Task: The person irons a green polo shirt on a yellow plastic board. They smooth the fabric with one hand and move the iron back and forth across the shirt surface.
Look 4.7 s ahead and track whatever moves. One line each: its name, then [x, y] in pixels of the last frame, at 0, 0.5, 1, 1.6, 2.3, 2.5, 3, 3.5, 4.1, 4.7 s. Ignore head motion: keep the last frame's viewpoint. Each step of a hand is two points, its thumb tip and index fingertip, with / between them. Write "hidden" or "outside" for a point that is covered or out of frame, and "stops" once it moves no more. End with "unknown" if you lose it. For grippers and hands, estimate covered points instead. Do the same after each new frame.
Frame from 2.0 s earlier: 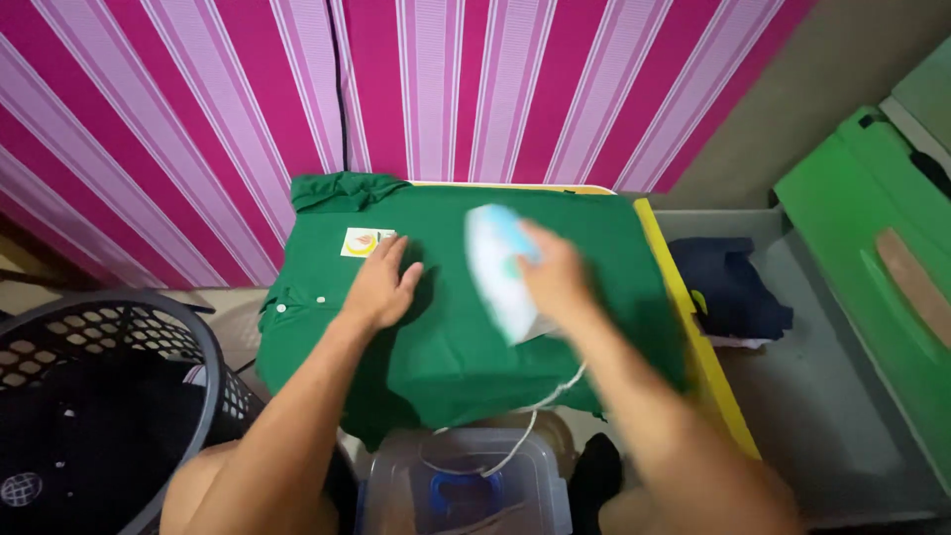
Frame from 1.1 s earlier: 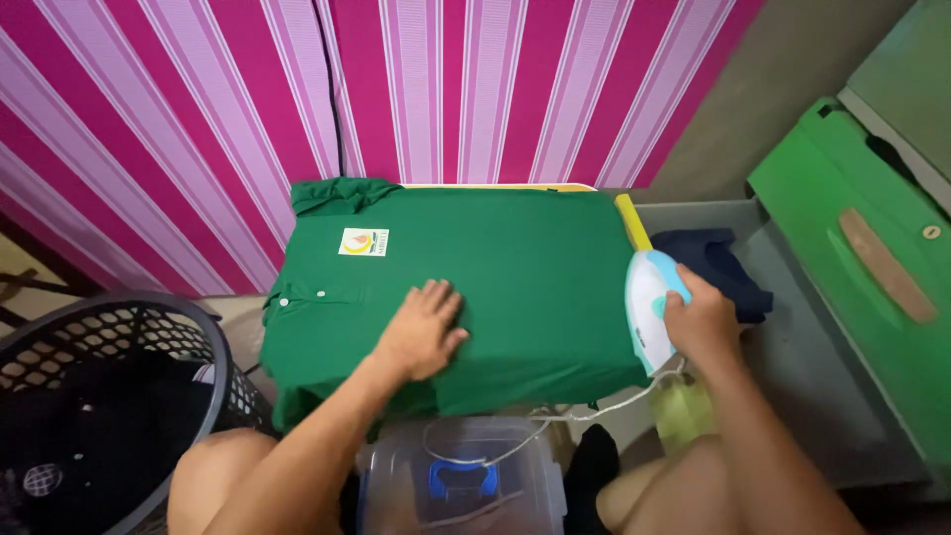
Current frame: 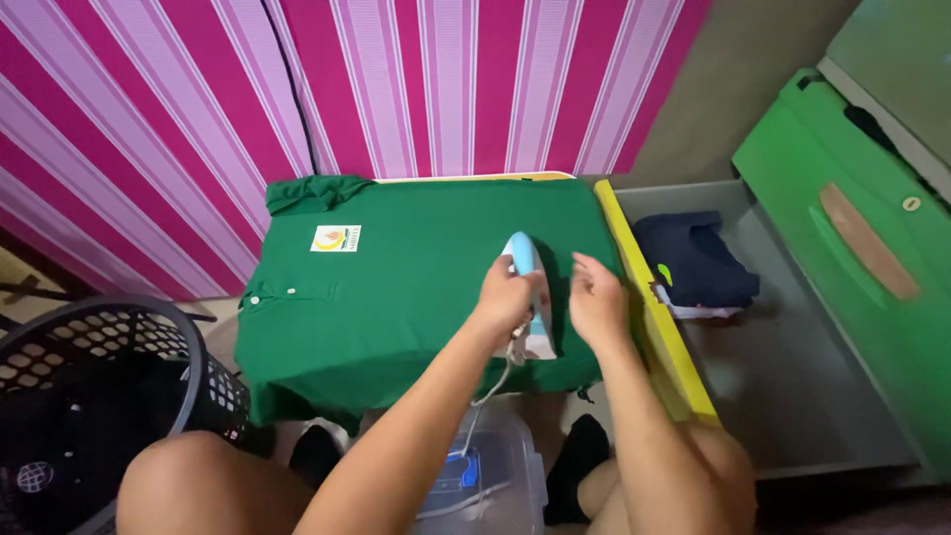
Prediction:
white and light blue clothes iron: [526, 297] [473, 281] [491, 274] [436, 241] [483, 272] [554, 294] [413, 300] [410, 298] [530, 249] [292, 253]
left hand: [539, 273]/[529, 264] [480, 249]/[464, 248] [498, 246]/[490, 237] [442, 212]/[429, 216] [490, 242]/[480, 240] [576, 263]/[555, 258] [414, 267]/[403, 259] [410, 266]/[398, 257] [542, 218]/[526, 220] [285, 219]/[286, 223]
right hand: [577, 272]/[578, 252] [564, 298]/[589, 266] [583, 281]/[594, 251] [575, 267]/[591, 240] [588, 265]/[592, 241] [588, 272]/[598, 242] [573, 274]/[584, 246] [579, 268]/[585, 239] stops

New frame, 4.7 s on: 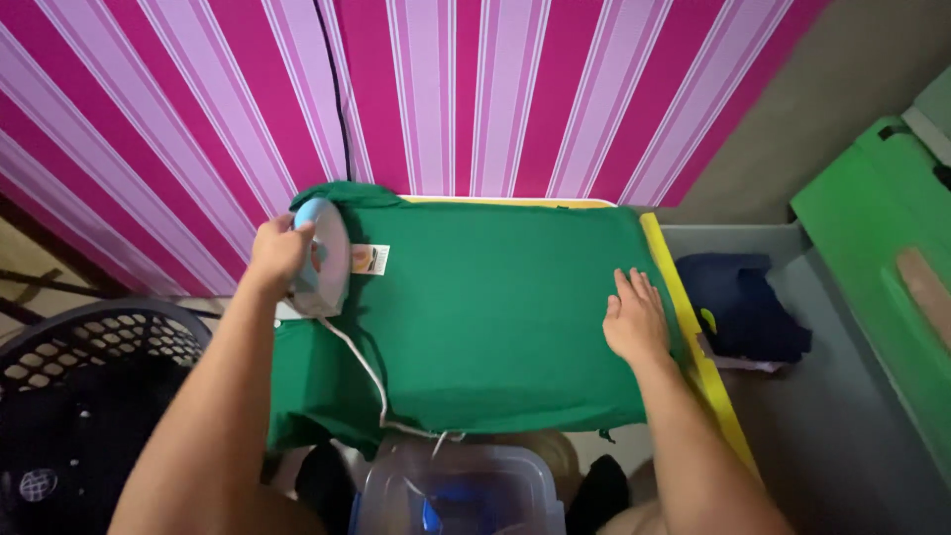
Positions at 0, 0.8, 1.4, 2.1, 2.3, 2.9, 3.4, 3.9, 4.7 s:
white and light blue clothes iron: [316, 260] [558, 331] [374, 319] [594, 270] [518, 261] [302, 254] [519, 303] [457, 318] [527, 327]
left hand: [313, 226]/[313, 230] [577, 301]/[551, 286] [371, 282]/[363, 279] [611, 236]/[592, 236] [530, 228]/[513, 229] [293, 216]/[294, 224] [534, 267]/[513, 265] [463, 283]/[448, 279] [542, 293]/[521, 284]
right hand: [614, 297]/[620, 269] [615, 299]/[626, 272] [614, 297]/[627, 267] [623, 293]/[630, 267] [610, 297]/[626, 271] [606, 296]/[627, 269] [630, 300]/[627, 273] [627, 302]/[626, 279] [638, 302]/[638, 273]

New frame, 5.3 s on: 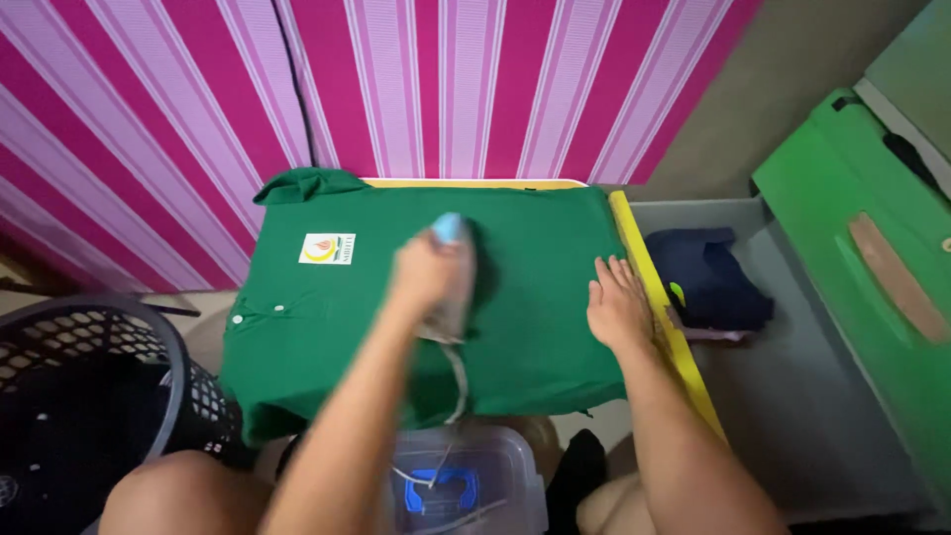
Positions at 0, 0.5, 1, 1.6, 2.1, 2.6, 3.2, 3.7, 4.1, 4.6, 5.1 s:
white and light blue clothes iron: [447, 276] [252, 264] [447, 263] [487, 251] [275, 253] [469, 294] [430, 311] [305, 309] [460, 310] [563, 279] [338, 262]
left hand: [455, 243]/[438, 245] [239, 224]/[242, 231] [452, 226]/[434, 233] [501, 215]/[483, 219] [268, 215]/[270, 225] [478, 258]/[457, 251] [434, 276]/[417, 270] [299, 271]/[295, 283] [466, 275]/[446, 270] [587, 244]/[562, 244] [340, 226]/[332, 236]

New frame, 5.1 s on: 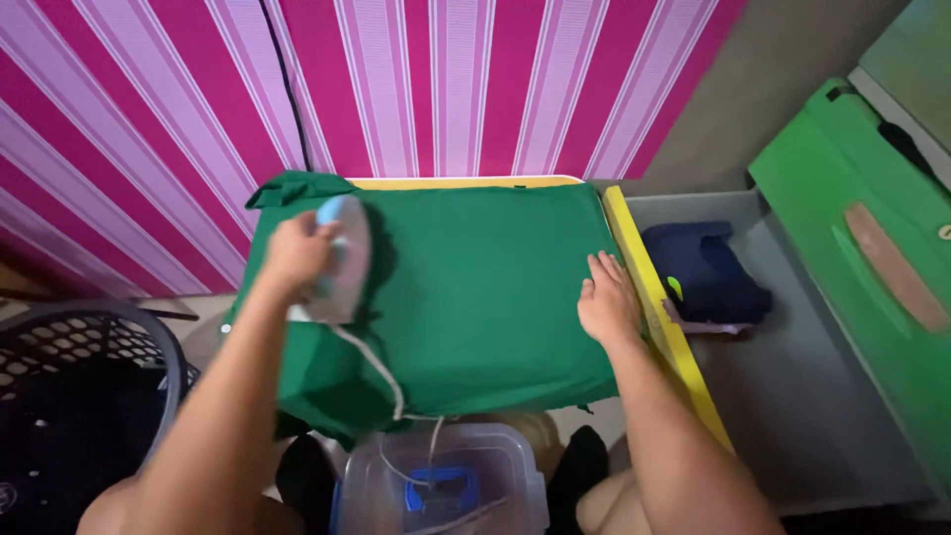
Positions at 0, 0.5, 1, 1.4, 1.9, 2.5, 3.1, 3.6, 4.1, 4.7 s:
white and light blue clothes iron: [336, 260] [274, 262] [546, 249] [515, 243] [284, 253] [414, 285] [457, 311] [339, 320] [546, 282] [444, 249]
left hand: [337, 224]/[329, 234] [266, 213]/[268, 233] [562, 210]/[541, 213] [529, 205]/[515, 205] [279, 217]/[281, 224] [419, 246]/[408, 255] [463, 273]/[444, 267] [338, 282]/[327, 275] [567, 245]/[541, 244] [452, 212]/[437, 216]
right hand: [590, 279]/[593, 255] [585, 281]/[591, 252] [584, 283]/[592, 252] [588, 280]/[599, 254] [588, 280]/[600, 253] [591, 289]/[592, 258] [584, 289]/[595, 263] [581, 287]/[591, 261] [603, 268]/[613, 249] [574, 280]/[589, 254]

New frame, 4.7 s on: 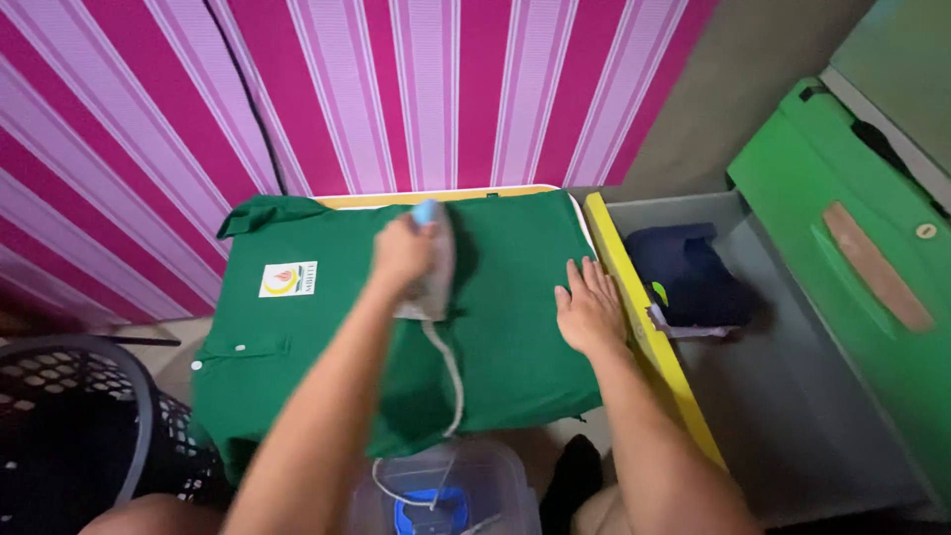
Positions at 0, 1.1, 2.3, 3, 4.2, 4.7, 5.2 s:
white and light blue clothes iron: [426, 260] [542, 259] [240, 290] [506, 326] [532, 266] [494, 252] [269, 279]
left hand: [433, 222]/[419, 227] [559, 223]/[539, 228] [224, 244]/[223, 252] [520, 287]/[498, 285] [551, 227]/[529, 231] [505, 212]/[487, 213] [263, 243]/[257, 246]
right hand: [559, 286]/[574, 259] [573, 286]/[576, 257] [557, 287]/[574, 256] [565, 291]/[578, 261] [583, 282]/[585, 251] [564, 281]/[580, 255] [563, 281]/[578, 254]

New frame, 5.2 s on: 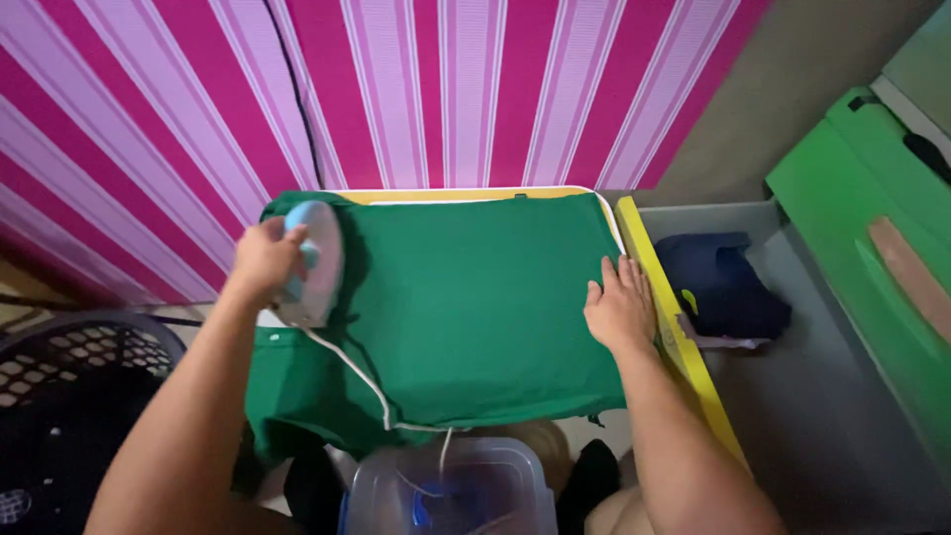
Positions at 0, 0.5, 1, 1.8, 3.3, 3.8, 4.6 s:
white and light blue clothes iron: [306, 265] [341, 274] [574, 305] [324, 327] [322, 274] [268, 285] [485, 326]
left hand: [303, 229]/[296, 232] [334, 234]/[329, 247] [599, 270]/[575, 269] [326, 289]/[316, 293] [318, 237]/[314, 246] [257, 237]/[261, 252] [495, 290]/[473, 286]

